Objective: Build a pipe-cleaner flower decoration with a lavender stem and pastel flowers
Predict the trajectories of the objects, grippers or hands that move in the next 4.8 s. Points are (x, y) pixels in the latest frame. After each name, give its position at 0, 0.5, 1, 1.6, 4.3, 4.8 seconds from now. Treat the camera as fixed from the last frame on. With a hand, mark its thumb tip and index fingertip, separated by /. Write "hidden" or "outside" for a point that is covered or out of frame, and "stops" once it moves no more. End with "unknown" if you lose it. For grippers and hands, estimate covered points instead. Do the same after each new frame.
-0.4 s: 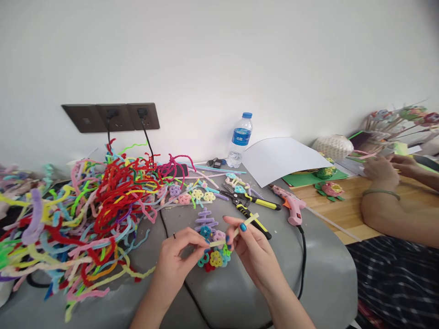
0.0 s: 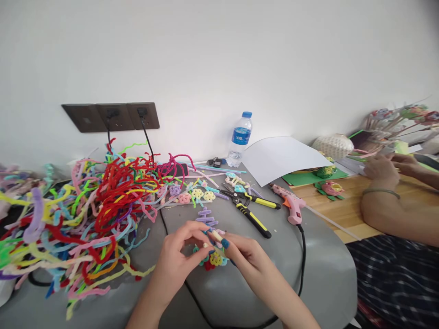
pale yellow pipe cleaner: (215, 239) (212, 254) (214, 248) (213, 259) (209, 216) (211, 220)
left hand: (210, 244)/(211, 232) (213, 251)/(209, 257) (210, 246)/(201, 255) (204, 261)/(195, 269) (201, 220)/(191, 224) (201, 224)/(191, 229)
right hand: (220, 239)/(223, 267) (215, 250)/(206, 254) (218, 246)/(214, 246) (218, 258)/(221, 263) unknown

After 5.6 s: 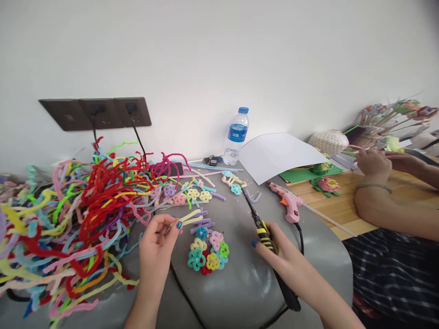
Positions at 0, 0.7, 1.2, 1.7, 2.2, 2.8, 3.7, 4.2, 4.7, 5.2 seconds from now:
pale yellow pipe cleaner: (190, 216) (213, 225) (211, 229) (214, 242) (217, 242) (219, 254) (218, 253) (224, 251) (222, 247) (224, 251)
short pale yellow pipe cleaner piece: (192, 221) (179, 216) (170, 213) stops
black and yellow shears: (262, 232) (246, 215) stops
left hand: (180, 223)/(173, 223) (203, 230)/(199, 230) (182, 230)/(187, 225) (197, 243)/(201, 251) (208, 249)/(211, 258) (212, 253)/(212, 268) (211, 251)/(209, 265) (219, 252)/(209, 268) (217, 258)/(216, 261) (211, 254)/(217, 260)
right hand: (255, 238)/(254, 233) (220, 226)/(215, 222) (224, 229)/(218, 234) (217, 237)/(217, 244) (219, 233)/(221, 242) (221, 244)/(223, 253) (224, 251)/(222, 258) (218, 251)/(218, 259) (225, 245)/(223, 253) (227, 245)/(223, 255)

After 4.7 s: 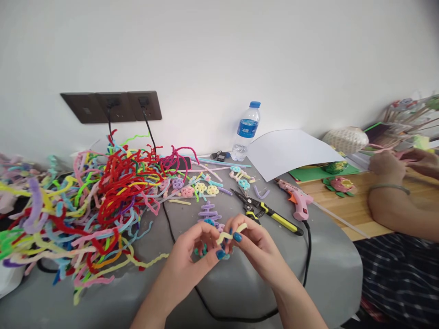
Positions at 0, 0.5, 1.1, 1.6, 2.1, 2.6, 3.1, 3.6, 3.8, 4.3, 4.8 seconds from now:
pale yellow pipe cleaner: (230, 236) (231, 239) (228, 245) (227, 251) (223, 251) (223, 247) (220, 249) (222, 247) (223, 244) (222, 249) (222, 255)
left hand: (225, 245)/(223, 249) (219, 242)/(225, 247) (221, 244)/(225, 247) (225, 249)/(227, 255) (225, 248)/(225, 257) (220, 246)/(221, 255) (218, 244)/(219, 250) (216, 242)/(219, 249) (215, 241)/(219, 252) (212, 247)/(214, 262) (215, 254)/(219, 267)
right hand: (233, 233)/(231, 241) (235, 234)/(230, 242) (232, 240)/(229, 248) (234, 244)/(231, 244) (231, 242)/(230, 248) (230, 244)/(232, 253) (227, 251)/(228, 251) (231, 248)/(230, 257) (233, 247)/(230, 255) (233, 249)/(230, 259) (233, 257)/(234, 267)

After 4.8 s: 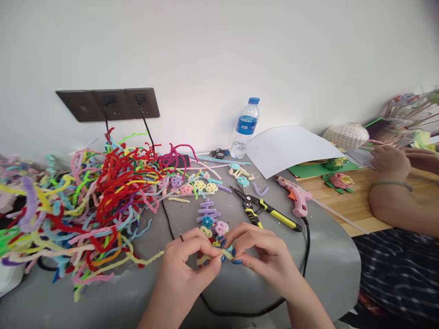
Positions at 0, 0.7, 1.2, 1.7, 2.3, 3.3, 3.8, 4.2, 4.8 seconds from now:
pale yellow pipe cleaner: (219, 252) (218, 250) (214, 211) (207, 210) stops
left hand: (213, 251)/(217, 264) (215, 251)/(222, 247) (195, 218)/(199, 220) (191, 214)/(196, 216) (191, 212)/(196, 213) (192, 219)/(198, 222) (193, 222)/(198, 220) (194, 218)/(198, 220) (192, 218)/(198, 220)
right hand: (231, 254)/(231, 263) (235, 247)/(235, 253) (228, 210)/(226, 214) (222, 211)/(218, 213) (220, 211)/(216, 211) (222, 212)/(219, 216) (223, 215)/(218, 214) (222, 214)/(218, 215) (221, 211)/(218, 214)

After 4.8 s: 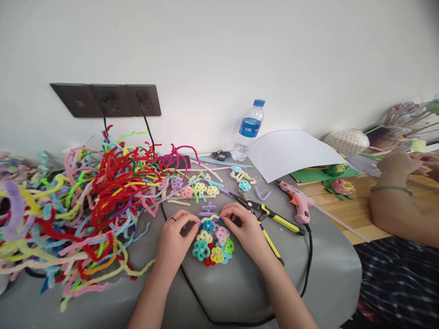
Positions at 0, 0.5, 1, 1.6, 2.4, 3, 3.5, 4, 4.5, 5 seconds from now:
pale yellow pipe cleaner: (209, 218) (210, 217) (210, 217) (211, 217) (209, 212) (195, 209) stops
pink hot glue gun: (299, 198) (299, 198) (299, 198) (299, 198) (299, 198) (314, 209) (346, 216) (236, 203) (231, 203) (237, 204)
left hand: (193, 223)/(199, 225) (194, 222)/(199, 224) (196, 219)/(199, 218) (196, 219)/(199, 225) (189, 219)/(193, 222) (180, 218)/(182, 220) (180, 218)/(180, 221) stops
right hand: (223, 216)/(220, 219) (224, 216)/(222, 221) (226, 216)/(223, 221) (225, 214)/(222, 218) (233, 213)/(230, 214) (309, 214)/(321, 227) (319, 228)/(324, 252) (234, 198)/(241, 224) (229, 197)/(239, 223) (236, 199)/(249, 224)

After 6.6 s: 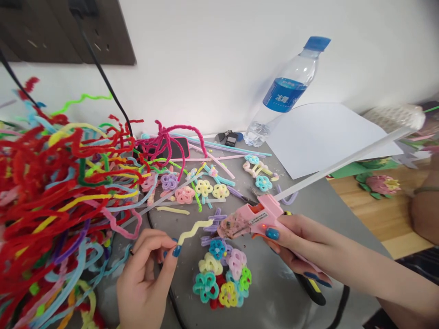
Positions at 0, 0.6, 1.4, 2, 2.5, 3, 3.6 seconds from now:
pink hot glue gun: (257, 218) (255, 217) (274, 220) (280, 222) (330, 229) (380, 237) (364, 229)
left hand: (169, 246)/(171, 252) (168, 245)/(170, 251) (171, 243)/(174, 250) (171, 244)/(171, 250) (172, 244)/(173, 248) (176, 243)/(175, 243) (177, 241)/(179, 241)
right hand: (261, 225)/(281, 253) (263, 222)/(284, 249) (280, 228)/(308, 259) (289, 233)/(311, 265) unknown

